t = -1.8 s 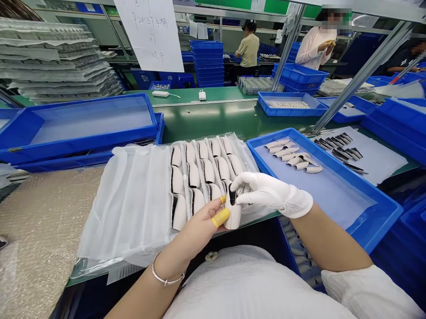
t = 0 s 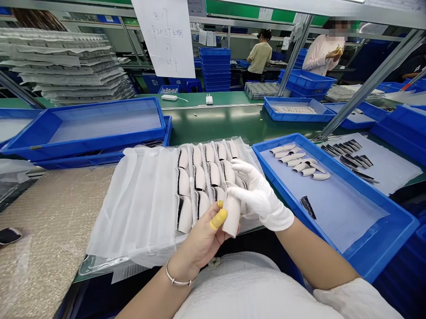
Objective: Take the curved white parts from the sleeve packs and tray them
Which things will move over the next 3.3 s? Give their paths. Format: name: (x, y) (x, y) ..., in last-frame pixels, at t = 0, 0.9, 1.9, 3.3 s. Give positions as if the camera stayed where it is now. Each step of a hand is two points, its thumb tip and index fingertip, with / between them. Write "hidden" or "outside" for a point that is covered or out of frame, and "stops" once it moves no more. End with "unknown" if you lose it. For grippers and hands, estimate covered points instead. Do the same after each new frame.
curved white shell with black inside: (232, 214) (233, 208) (234, 208) (212, 216)
left hand: (227, 207)/(232, 208) (233, 205)/(231, 207) (227, 203)/(244, 214) (165, 220)/(197, 221)
right hand: (229, 189)/(232, 168) (243, 173)/(239, 182) (242, 179)/(238, 187) (184, 189)/(189, 194)

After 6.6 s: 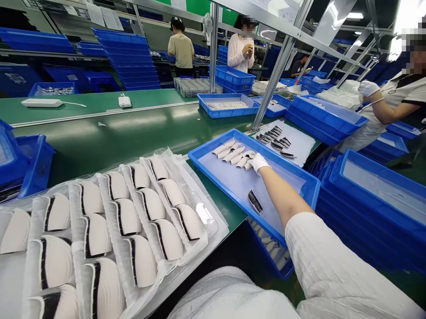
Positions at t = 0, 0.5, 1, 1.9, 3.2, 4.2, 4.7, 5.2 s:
curved white shell with black inside: hidden hidden hidden (123, 280) (124, 289) (113, 301) (123, 293) (111, 305)

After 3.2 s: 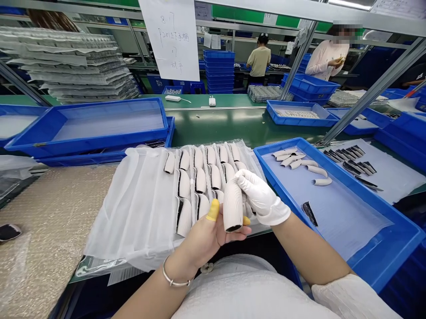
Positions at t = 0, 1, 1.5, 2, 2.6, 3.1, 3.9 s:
curved white shell with black inside: (233, 206) (226, 209) (228, 209) (229, 209) (222, 207) (227, 211) (228, 208)
left hand: (222, 200)/(242, 209) (226, 198)/(228, 210) (234, 203)/(231, 202) (226, 200)/(232, 215) (214, 204)/(232, 210) (219, 206)/(231, 210) (227, 209)/(223, 210)
right hand: (234, 177)/(235, 188) (225, 230)/(219, 182) (221, 235)/(216, 197) (223, 238)/(221, 189) (226, 242)/(223, 194) (232, 185)/(232, 173) (231, 192)/(231, 189)

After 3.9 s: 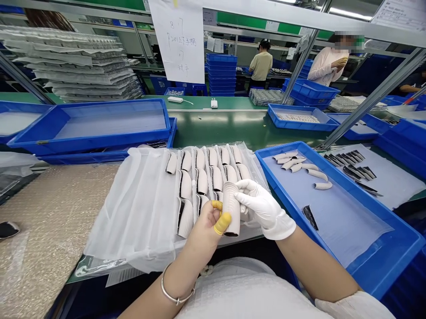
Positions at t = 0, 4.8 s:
curved white shell with black inside: (231, 209) (168, 189)
right hand: (234, 194)/(233, 190) (293, 158)/(295, 161)

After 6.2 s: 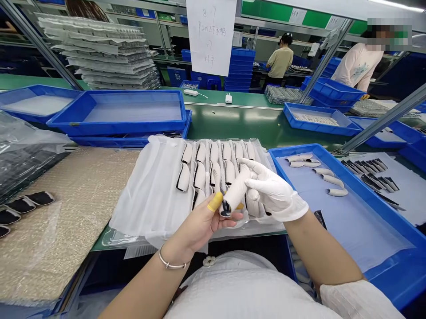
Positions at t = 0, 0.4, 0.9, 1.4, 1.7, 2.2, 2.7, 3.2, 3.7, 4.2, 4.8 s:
curved white shell with black inside: (235, 192) (234, 202) (232, 201) (231, 203) (232, 202) (231, 206) (228, 202) (229, 203) (229, 201) stops
left hand: (223, 191)/(235, 196) (227, 196)/(239, 206) (232, 202)/(239, 205) (239, 205)/(235, 208) (224, 194)/(242, 207) (223, 197)/(239, 206) (225, 192)/(233, 201) (223, 189)/(229, 194) (220, 194)/(240, 203) (217, 193)/(232, 199) (224, 197)/(227, 196)
right hand: (244, 180)/(237, 160) (234, 180)/(233, 182) (234, 183)/(233, 183) (230, 182)/(233, 187) (234, 172)/(236, 185) (234, 177)/(228, 173) (223, 234)/(222, 178) (225, 222)/(218, 187) (225, 236)/(224, 184) (224, 222)/(225, 188) (239, 173)/(233, 174)

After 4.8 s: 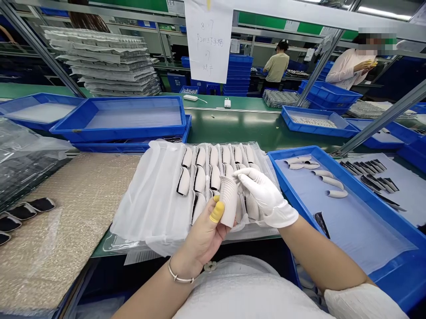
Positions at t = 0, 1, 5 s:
curved white shell with black inside: (228, 202) (163, 220) (195, 218)
left hand: (224, 200)/(227, 199) (126, 227)/(135, 218) (184, 193)/(178, 172)
right hand: (238, 176)/(233, 177) (165, 207)/(179, 205) unknown

